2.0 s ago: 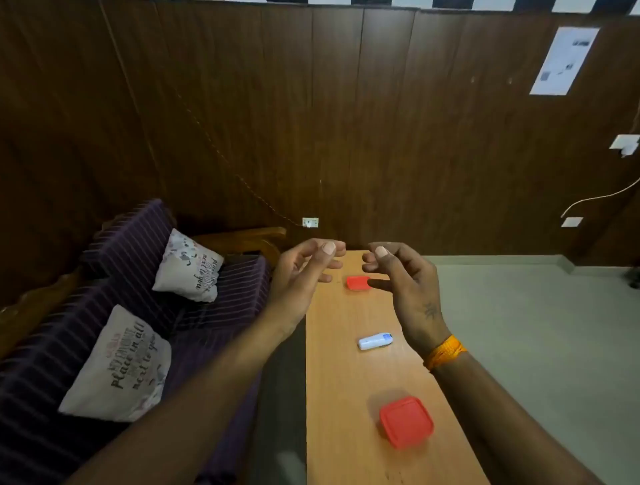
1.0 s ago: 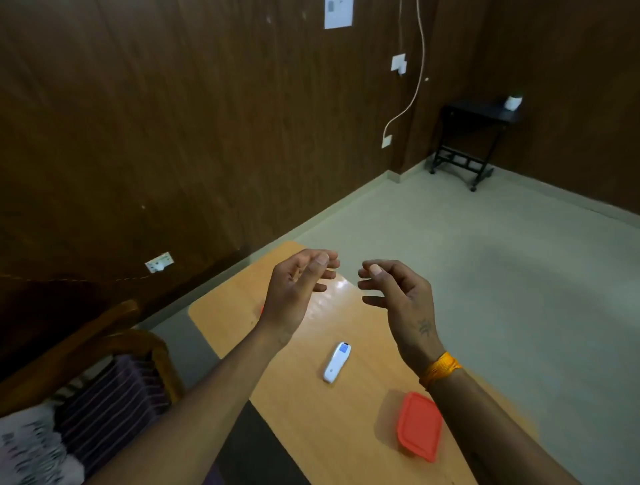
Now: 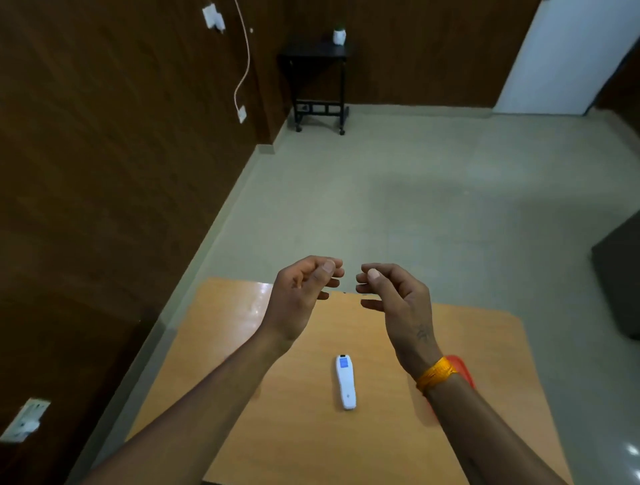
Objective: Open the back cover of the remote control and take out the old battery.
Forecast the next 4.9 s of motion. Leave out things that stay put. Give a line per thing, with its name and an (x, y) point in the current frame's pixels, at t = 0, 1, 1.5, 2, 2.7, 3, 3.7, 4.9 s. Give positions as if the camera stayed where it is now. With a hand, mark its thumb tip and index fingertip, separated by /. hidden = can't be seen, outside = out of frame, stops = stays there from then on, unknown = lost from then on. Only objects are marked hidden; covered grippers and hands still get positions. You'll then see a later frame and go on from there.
white remote control: (346, 382) (346, 382) (346, 382) (348, 385) (334, 440) (332, 436) (331, 437) (325, 429)
white battery cover: (348, 397) (348, 397) (348, 397) (347, 402) (333, 461) (332, 458) (330, 459) (356, 435)
left hand: (325, 262)/(338, 262) (330, 370)/(334, 365) (339, 393)/(341, 388) (343, 393)/(343, 386) (330, 445)/(332, 450) (329, 442)/(330, 443) (327, 439)/(328, 440) (322, 427)/(321, 433)
right hand: (376, 272)/(365, 270) (366, 379)/(362, 377) (355, 394)/(357, 388) (351, 394)/(352, 402) (333, 444)/(332, 450) (331, 441)/(332, 449) (331, 444)/(329, 446) (347, 438)/(361, 432)

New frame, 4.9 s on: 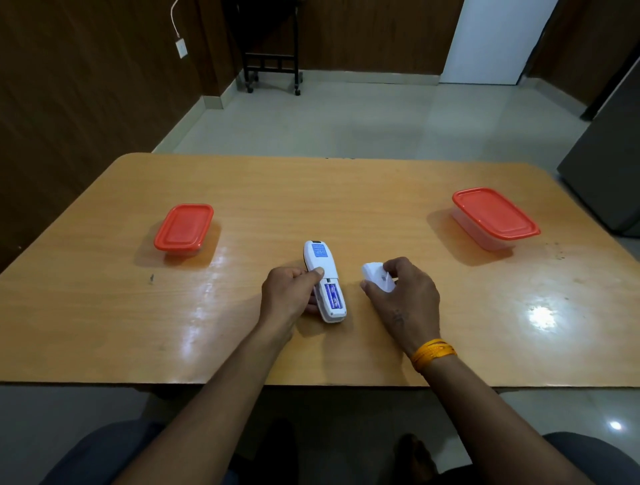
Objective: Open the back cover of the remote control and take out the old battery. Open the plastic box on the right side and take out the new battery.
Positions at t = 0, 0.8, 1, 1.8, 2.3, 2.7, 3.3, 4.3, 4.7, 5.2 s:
blue battery: (330, 296) (319, 297) (321, 297) (323, 297) (312, 278) (310, 287) hidden (306, 278) (404, 304) (434, 298)
blue battery: (336, 295) (326, 297) (326, 297) (326, 297) (326, 297) (324, 296) (322, 295) (342, 289) (436, 293) (452, 302)
left hand: (320, 272)/(318, 289) (312, 283)/(312, 283) (315, 294)/(318, 287) (315, 290)/(316, 285) (318, 283)/(310, 272) (313, 289)/(311, 274) (306, 291)/(314, 286) (315, 284)/(305, 273) (409, 308)/(403, 298) (436, 301)/(431, 302)
right hand: (364, 281)/(384, 272) (350, 281)/(357, 275) (332, 291)/(336, 287) (330, 288)/(332, 284) (330, 291)/(335, 289) (326, 297)/(325, 285) (323, 303)/(310, 288) (346, 291)/(347, 287) (442, 297)/(440, 288) (448, 306)/(456, 316)

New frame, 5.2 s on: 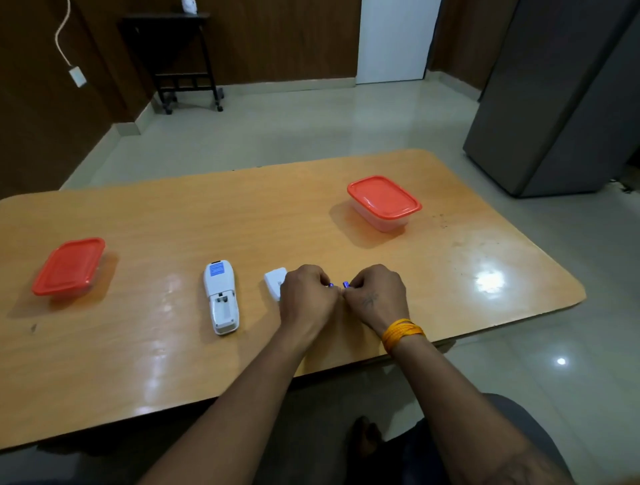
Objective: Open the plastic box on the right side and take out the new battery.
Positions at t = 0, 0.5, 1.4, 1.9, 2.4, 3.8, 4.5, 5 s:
large clear plastic box: (381, 217) (381, 217) (383, 215) (374, 222) (339, 234) (331, 217) (339, 217) (339, 217)
large red lid: (384, 197) (384, 197) (386, 196) (372, 201) (343, 218) (379, 184) (395, 256) (392, 254)
left hand: (332, 287)/(329, 289) (328, 287)/(326, 290) (389, 228)/(367, 207) (372, 225)/(364, 208) (360, 245)/(305, 208) (347, 248)/(300, 218) (337, 261)/(291, 224) (338, 287)/(326, 297)
right hand: (343, 289)/(353, 297) (341, 288)/(352, 296) (408, 223)/(420, 197) (403, 224)/(403, 217) (353, 240)/(356, 229) (401, 188)/(398, 199) (431, 246)/(431, 251) (352, 285)/(360, 284)

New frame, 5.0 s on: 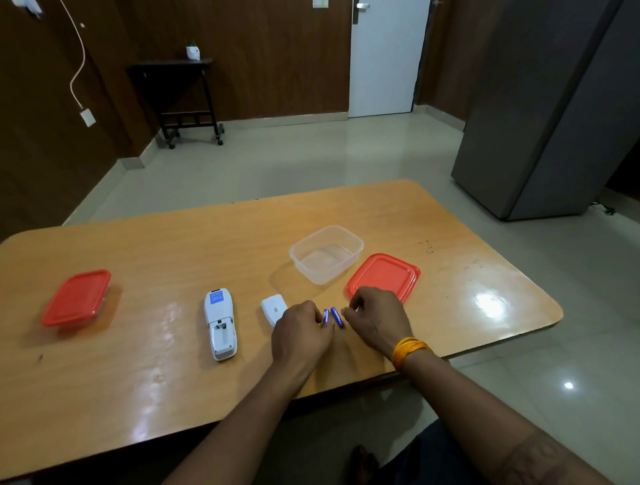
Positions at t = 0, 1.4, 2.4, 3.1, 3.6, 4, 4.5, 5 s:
blue battery: (325, 317) hidden (316, 264) (316, 264) (316, 264) hidden hidden hidden
large clear plastic box: (326, 254) (326, 254) (326, 254) (326, 254) (326, 254) (326, 254) (313, 259) (320, 252)
large red lid: (383, 277) (383, 277) (390, 282) (371, 245) (338, 234) (326, 244) stops
left hand: (330, 311)/(319, 322) (316, 251)/(313, 250) (369, 296)/(358, 294) (332, 228)/(346, 253) (308, 233)/(303, 237) (302, 241)/(297, 243) (298, 249)/(293, 253) (299, 217)/(303, 254)
right hand: (344, 309)/(352, 309) (340, 248)/(348, 246) (401, 280)/(411, 300) (397, 263)/(395, 261) (361, 241)/(371, 234) (343, 251)/(354, 255) (344, 249)/(348, 262) (346, 238)/(348, 247)

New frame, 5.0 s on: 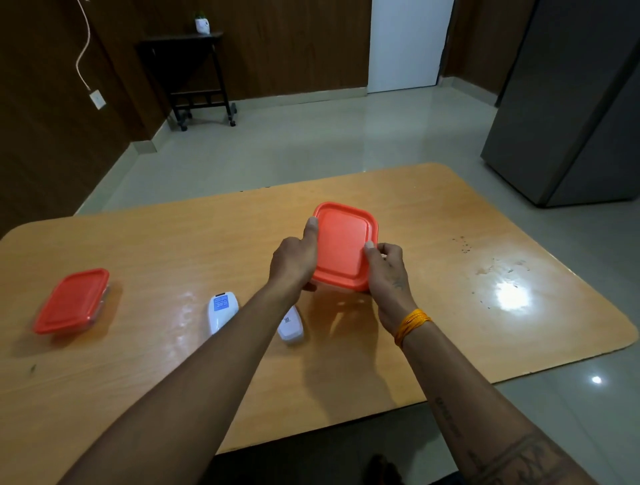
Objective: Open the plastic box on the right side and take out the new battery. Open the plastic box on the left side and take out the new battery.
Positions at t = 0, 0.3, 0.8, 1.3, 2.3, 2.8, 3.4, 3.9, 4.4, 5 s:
large clear plastic box: (340, 268) (354, 281) (367, 307) (362, 308) (423, 231) (442, 189) (442, 178) (433, 174) stops
large red lid: (343, 246) (352, 258) (363, 284) (357, 287) (413, 210) (435, 173) (437, 163) (432, 159) stops
left hand: (313, 214)/(318, 255) (323, 229)/(330, 273) (332, 246)/(338, 289) (335, 227)/(334, 271) (408, 231)/(408, 217) (435, 183)/(423, 180) (435, 169)/(421, 171) (418, 171)/(422, 172) (285, 251)/(298, 247) (22, 331)/(36, 328)
right hand: (369, 238)/(370, 248) (384, 232)/(363, 267) (389, 224)/(383, 269) (380, 228)/(373, 268) (446, 225)/(446, 217) (461, 177)/(464, 174) (465, 170)/(474, 165) (447, 180)/(442, 180) (339, 249)/(327, 249) (100, 322)/(96, 323)

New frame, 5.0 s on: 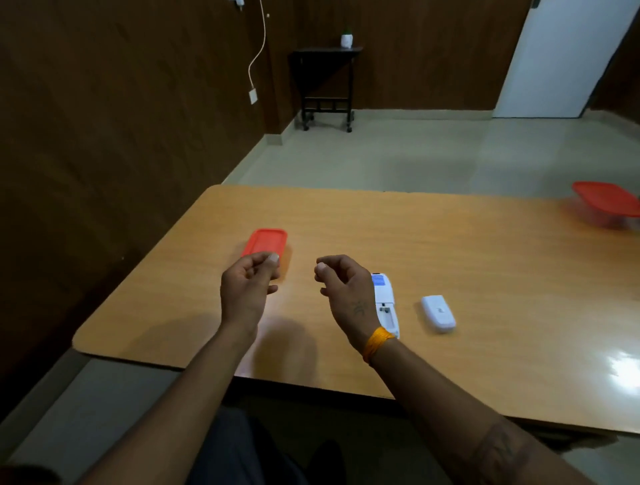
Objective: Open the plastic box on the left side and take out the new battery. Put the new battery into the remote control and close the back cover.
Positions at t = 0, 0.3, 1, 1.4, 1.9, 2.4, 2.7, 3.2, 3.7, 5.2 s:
small clear plastic box: (268, 256) (264, 265) (266, 264) (276, 285) (272, 286) (278, 287) (266, 283) (255, 279) stops
small red lid: (265, 244) (263, 246) (267, 251) (278, 273) (266, 269) (286, 255) (302, 252) (299, 266) (274, 281) (274, 281)
red battery: hidden hidden hidden hidden hidden (295, 287) (284, 277) (275, 270) (270, 269) (310, 274)
left hand: (272, 256)/(274, 257) (259, 259)/(243, 249) (275, 275)/(248, 254) (297, 288)/(266, 272) (295, 293)/(269, 272) (290, 303)/(264, 277) (281, 299)/(248, 284) (274, 301)/(225, 284) (272, 302)/(219, 283) (308, 337)/(288, 336)
right hand: (322, 264)/(317, 265) (283, 272)/(283, 256) (279, 258)/(281, 252) (287, 281)/(288, 272) (286, 272)/(287, 271) (312, 246)/(312, 251) (330, 241)/(331, 235) (327, 245)/(331, 243) (277, 261)/(281, 264) (310, 280)/(316, 285)

